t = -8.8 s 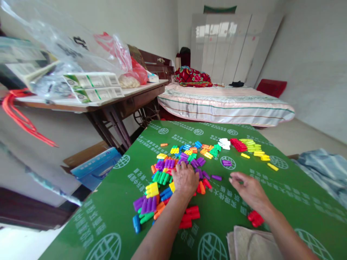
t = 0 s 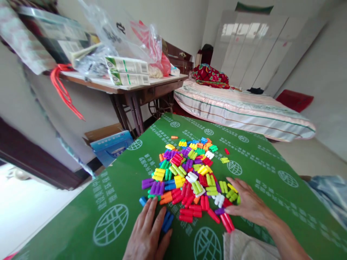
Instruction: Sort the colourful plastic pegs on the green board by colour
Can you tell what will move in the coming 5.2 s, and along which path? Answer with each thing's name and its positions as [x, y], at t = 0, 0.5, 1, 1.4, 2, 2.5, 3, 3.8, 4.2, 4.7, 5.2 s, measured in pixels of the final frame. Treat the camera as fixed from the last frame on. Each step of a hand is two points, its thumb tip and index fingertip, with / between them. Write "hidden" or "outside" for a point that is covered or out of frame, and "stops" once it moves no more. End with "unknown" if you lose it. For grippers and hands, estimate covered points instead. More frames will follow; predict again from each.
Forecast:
pile of colourful plastic pegs: [190, 177] [191, 180] [193, 182] [194, 183] [196, 180] [192, 175] [189, 166] [188, 170] [188, 171] [190, 179] [195, 182]
yellow peg block: [233, 188] [224, 187] [220, 179] [219, 183] hidden hidden hidden hidden hidden hidden hidden
left hand: [168, 229]/[165, 208] [169, 235]/[169, 215] [173, 239]/[173, 219] [166, 193]/[164, 180] [187, 190]/[186, 175] [196, 199]/[196, 185] [205, 199]/[205, 195] unknown
right hand: [226, 208]/[227, 179] [220, 198]/[216, 179] [216, 188]/[216, 173] [211, 188]/[213, 174] [207, 179]/[208, 169] [195, 168]/[195, 160] [177, 167]/[175, 160] [200, 174]/[195, 168] [214, 185]/[214, 176] [205, 190]/[204, 176] [241, 190]/[239, 183]

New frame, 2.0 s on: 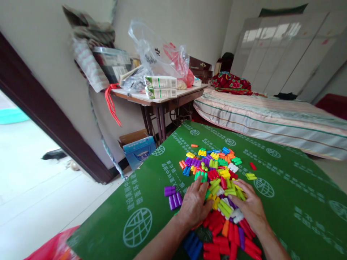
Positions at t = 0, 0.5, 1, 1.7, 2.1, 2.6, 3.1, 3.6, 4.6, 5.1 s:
pile of colourful plastic pegs: [217, 191] [213, 186] [210, 175] [209, 180] [209, 180] [210, 190] [215, 193] [215, 194] [212, 197] [209, 195]
left hand: [210, 203]/[209, 185] [219, 214]/[219, 198] [230, 217]/[230, 211] unknown
right hand: [231, 193]/[232, 183] [218, 179]/[217, 171] [199, 175]/[197, 168] [226, 188]/[220, 180] [240, 202]/[239, 191] [230, 206]/[227, 190] [274, 214]/[271, 205] [244, 201]/[238, 191] [267, 195]/[265, 190] [251, 194]/[246, 195]

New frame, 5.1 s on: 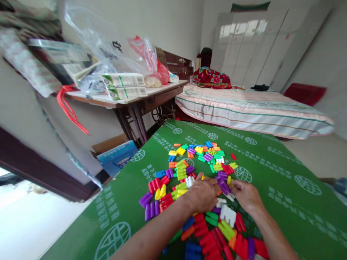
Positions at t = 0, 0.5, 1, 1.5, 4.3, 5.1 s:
pile of colourful plastic pegs: [195, 194] [194, 191] [195, 187] [197, 190] [195, 182] [193, 184]
left hand: [218, 201]/[218, 195] [207, 215]/[205, 196] [204, 204]/[200, 189] [200, 200]/[201, 195] unknown
right hand: [232, 186]/[228, 188] [200, 167]/[196, 165] [206, 165]/[204, 162] [222, 189]/[217, 183] [213, 190]/[213, 182] [209, 195]/[207, 189]

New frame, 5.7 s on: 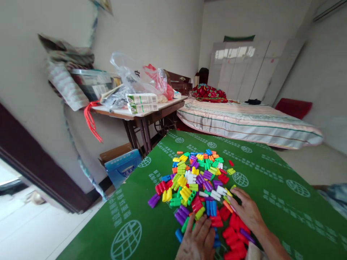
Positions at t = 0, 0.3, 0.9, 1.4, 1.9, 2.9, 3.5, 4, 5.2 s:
left hand: [216, 244]/[214, 232] [218, 247]/[215, 230] [218, 243]/[218, 227] [216, 240]/[218, 230] [207, 235]/[211, 226] [209, 233]/[212, 224] [211, 240]/[212, 220] [203, 224]/[208, 207] [197, 188]/[195, 184]
right hand: [229, 196]/[228, 192] [220, 199]/[218, 191] [216, 196]/[213, 187] [220, 197]/[220, 188] stops

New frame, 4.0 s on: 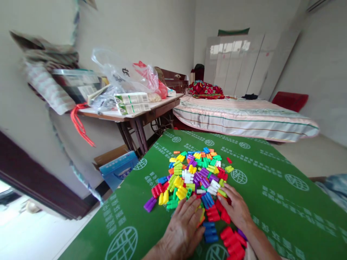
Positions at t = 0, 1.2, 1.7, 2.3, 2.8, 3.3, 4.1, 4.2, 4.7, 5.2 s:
left hand: [201, 228]/[206, 210] [194, 190]/[192, 185] [181, 182]/[178, 177] [168, 181]/[164, 178] [169, 184]/[167, 183] [171, 186]/[169, 186] [168, 184]/[166, 181] [166, 182]/[164, 179] [159, 168]/[154, 166] [160, 167]/[154, 164]

